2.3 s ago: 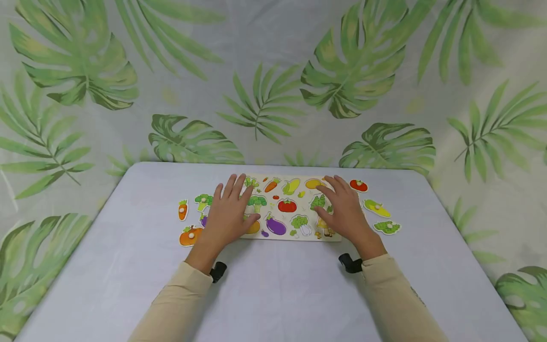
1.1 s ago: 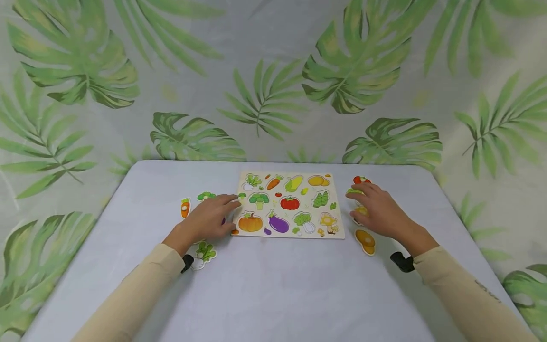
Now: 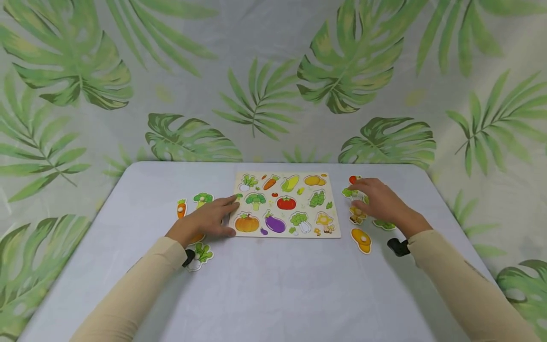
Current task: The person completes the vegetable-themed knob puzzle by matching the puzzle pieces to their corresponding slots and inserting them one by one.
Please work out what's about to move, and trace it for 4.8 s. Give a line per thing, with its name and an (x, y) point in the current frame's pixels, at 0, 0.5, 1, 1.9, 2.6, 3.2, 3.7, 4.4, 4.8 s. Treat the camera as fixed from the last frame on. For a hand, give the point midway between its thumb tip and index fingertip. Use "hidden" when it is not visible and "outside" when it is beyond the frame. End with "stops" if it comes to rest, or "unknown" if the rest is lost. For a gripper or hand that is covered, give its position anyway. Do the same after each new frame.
white and green vegetable puzzle piece: (353, 195) (353, 195) (351, 195) (351, 194) (343, 189) (328, 193) (315, 201) (300, 219) (302, 223)
right hand: (354, 197) (356, 192) (354, 195) (355, 194) (346, 189) (331, 193) (318, 201) (305, 217) (305, 223)

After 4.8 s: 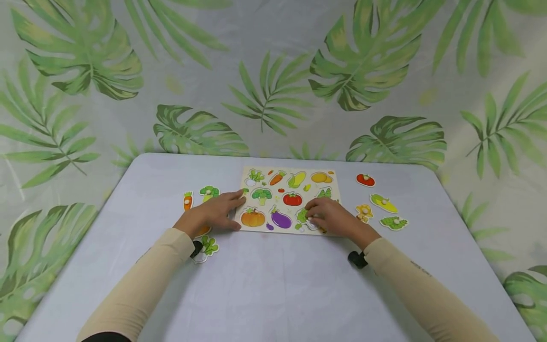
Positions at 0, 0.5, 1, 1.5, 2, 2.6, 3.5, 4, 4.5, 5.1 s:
right hand: (310, 220) (311, 219) (310, 219) (310, 220) (310, 220) (310, 213) (376, 187) (385, 200) stops

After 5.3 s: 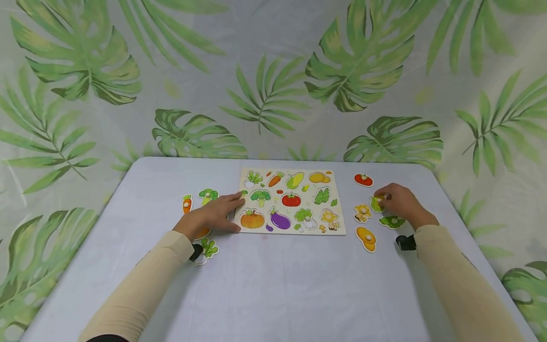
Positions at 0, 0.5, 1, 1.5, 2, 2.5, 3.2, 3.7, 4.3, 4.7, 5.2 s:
yellow corn puzzle piece: (379, 202) (378, 203) (378, 202) (377, 202) (377, 202) (358, 186) (319, 177) (304, 181) (294, 182) stops
right hand: (379, 200) (378, 201) (379, 201) (379, 201) (379, 201) (360, 186) (322, 175) (308, 179) (299, 179) stops

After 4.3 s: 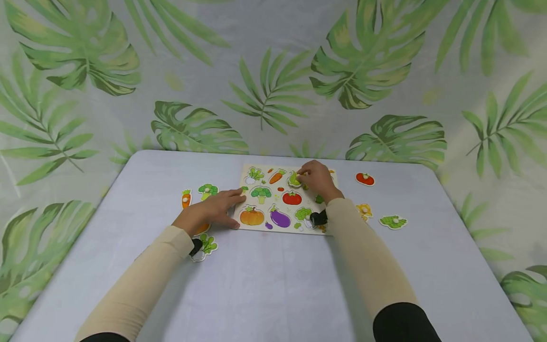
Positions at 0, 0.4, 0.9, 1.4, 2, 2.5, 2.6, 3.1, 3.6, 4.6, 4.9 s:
right hand: (300, 177) (297, 178) (298, 178) (299, 178) (299, 179) (298, 179) (297, 180) (298, 183) (306, 174) (370, 180) (367, 179)

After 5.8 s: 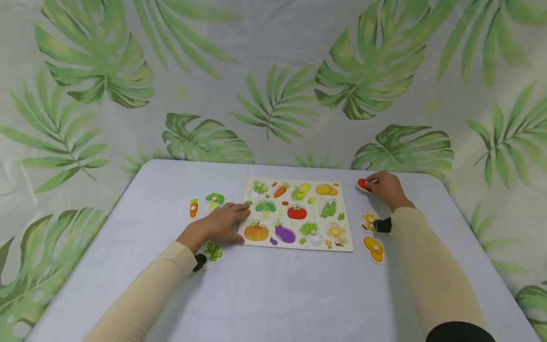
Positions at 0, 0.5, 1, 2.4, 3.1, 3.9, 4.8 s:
red tomato puzzle piece: (366, 184) (352, 174) (342, 179) (297, 211) stops
right hand: (367, 184) (354, 174) (343, 180) (299, 209) stops

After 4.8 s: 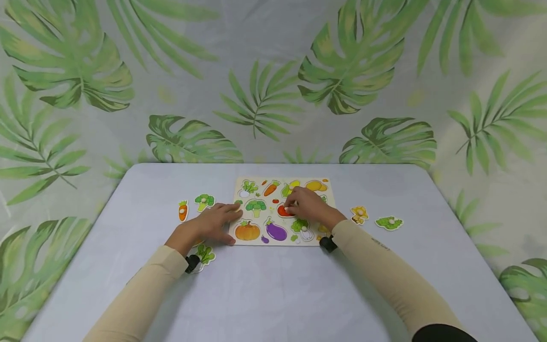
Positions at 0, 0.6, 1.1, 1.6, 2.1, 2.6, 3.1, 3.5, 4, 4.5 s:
right hand: (289, 210) (288, 208) (293, 206) (349, 204) (393, 217) (394, 223) (391, 222) (392, 222) (392, 222) (388, 216)

